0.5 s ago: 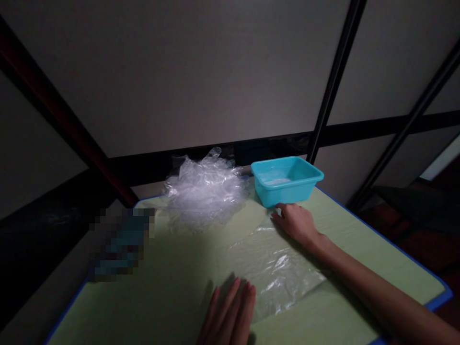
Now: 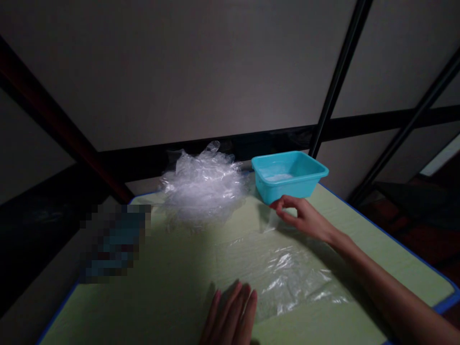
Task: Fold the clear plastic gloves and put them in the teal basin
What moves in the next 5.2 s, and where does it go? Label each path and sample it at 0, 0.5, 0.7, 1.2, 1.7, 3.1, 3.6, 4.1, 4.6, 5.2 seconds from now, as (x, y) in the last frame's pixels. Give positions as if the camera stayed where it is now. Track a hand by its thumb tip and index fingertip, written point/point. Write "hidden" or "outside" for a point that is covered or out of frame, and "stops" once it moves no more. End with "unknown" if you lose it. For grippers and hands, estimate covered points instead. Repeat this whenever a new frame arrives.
clear plastic glove: (277, 270) (281, 274) (288, 274) (287, 277) (285, 280) (283, 286) (289, 294) (288, 296) (282, 291) (281, 291)
right hand: (278, 213)/(277, 216) (275, 218)/(275, 221) (278, 220)/(281, 221) (284, 236)/(284, 234) (291, 235)/(289, 233) unknown

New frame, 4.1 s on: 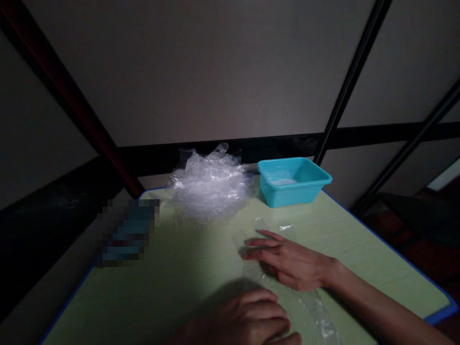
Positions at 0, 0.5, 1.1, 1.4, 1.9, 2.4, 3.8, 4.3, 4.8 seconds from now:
clear plastic glove: (287, 292) (282, 288) (281, 287) (283, 288) (284, 293) (288, 305) (284, 299) (283, 292) (283, 261)
left hand: (291, 340)/(293, 343) (236, 246)/(246, 239) (241, 239)/(247, 229) (250, 241)/(263, 241) (251, 246)/(267, 245) (235, 230)/(254, 235) (235, 240)/(256, 246) (243, 247)/(260, 253) (253, 281)/(273, 269)
right hand: (275, 270)/(247, 259) (288, 214)/(283, 215) (285, 216)/(282, 221) (288, 244)/(295, 261) (279, 253)/(293, 271) (291, 236)/(300, 253) outside/(311, 333) outside (315, 248)/(305, 263)

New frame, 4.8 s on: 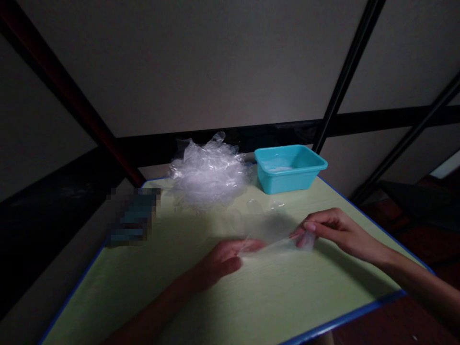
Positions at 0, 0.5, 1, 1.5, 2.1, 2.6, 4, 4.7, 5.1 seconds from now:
clear plastic glove: (273, 240) (272, 235) (267, 226) (264, 229) stops
left hand: (244, 256)/(265, 247) (248, 243)/(260, 242) (246, 232)/(254, 234) (241, 230)/(239, 212) (242, 233)/(240, 217) (232, 236)/(234, 214) (240, 270)/(247, 233) (244, 276)/(251, 236) unknown
right hand: (303, 227)/(294, 241) (295, 259)/(273, 246) (285, 233)/(268, 225) (286, 223)/(281, 198) (284, 220)/(281, 207) (291, 228)/(284, 208) (295, 258)/(283, 227) (295, 273)/(280, 234) (300, 288)/(283, 240)

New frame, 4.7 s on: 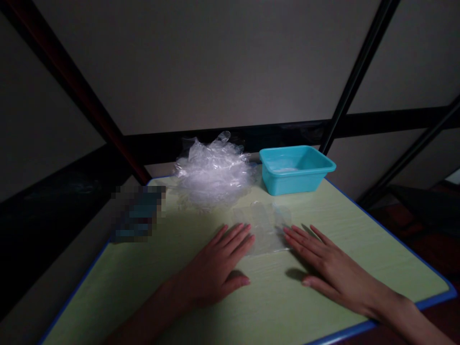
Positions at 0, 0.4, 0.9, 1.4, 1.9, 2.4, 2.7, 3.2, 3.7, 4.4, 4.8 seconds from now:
clear plastic glove: (264, 230) (264, 230) (265, 230) (264, 228) (268, 226) (266, 240) (267, 251) (271, 242) (267, 243) (265, 239) (265, 239)
right hand: (300, 278)/(285, 237) (304, 295)/(288, 244) (306, 253)/(297, 251) (302, 250)/(295, 253) (305, 236)/(298, 240) (307, 223)/(307, 231) (303, 234)/(307, 243) (312, 226)/(301, 221) (275, 234)/(267, 210) (275, 240)/(268, 211) (275, 239)/(268, 209)

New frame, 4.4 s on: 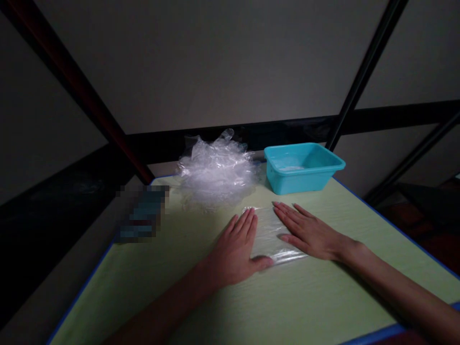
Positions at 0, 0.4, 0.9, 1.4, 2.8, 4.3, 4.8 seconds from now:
left hand: (272, 264)/(259, 218) (273, 265)/(258, 217) (272, 259)/(257, 213) (252, 220)/(259, 215) (250, 217)/(253, 221) (253, 226)/(256, 225) (260, 237)/(265, 234)
right hand: (282, 240)/(274, 210) (283, 240)/(274, 209) (286, 238)/(276, 206) (302, 209)/(291, 217) (326, 258)/(315, 258) (334, 260)/(323, 256) (338, 257)/(325, 254)

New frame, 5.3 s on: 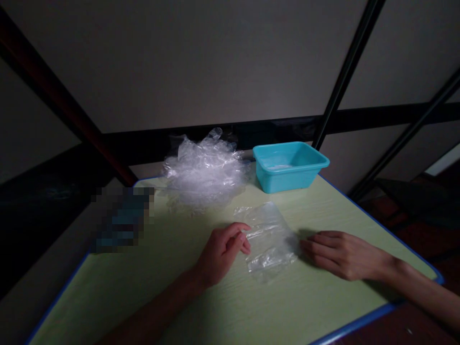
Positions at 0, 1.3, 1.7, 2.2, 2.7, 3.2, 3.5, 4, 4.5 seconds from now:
left hand: (246, 235)/(251, 234) (245, 235)/(251, 234) (246, 239)/(253, 224) (253, 253)/(257, 224) (265, 282)/(277, 253) (265, 282)/(277, 253) unknown
right hand: (316, 260)/(308, 260) (327, 258)/(305, 246) (296, 247)/(278, 210) (300, 252)/(279, 209) (327, 270)/(309, 256) (329, 296)/(303, 259) (326, 296)/(305, 261) (325, 285)/(310, 259) (321, 279)/(303, 252)

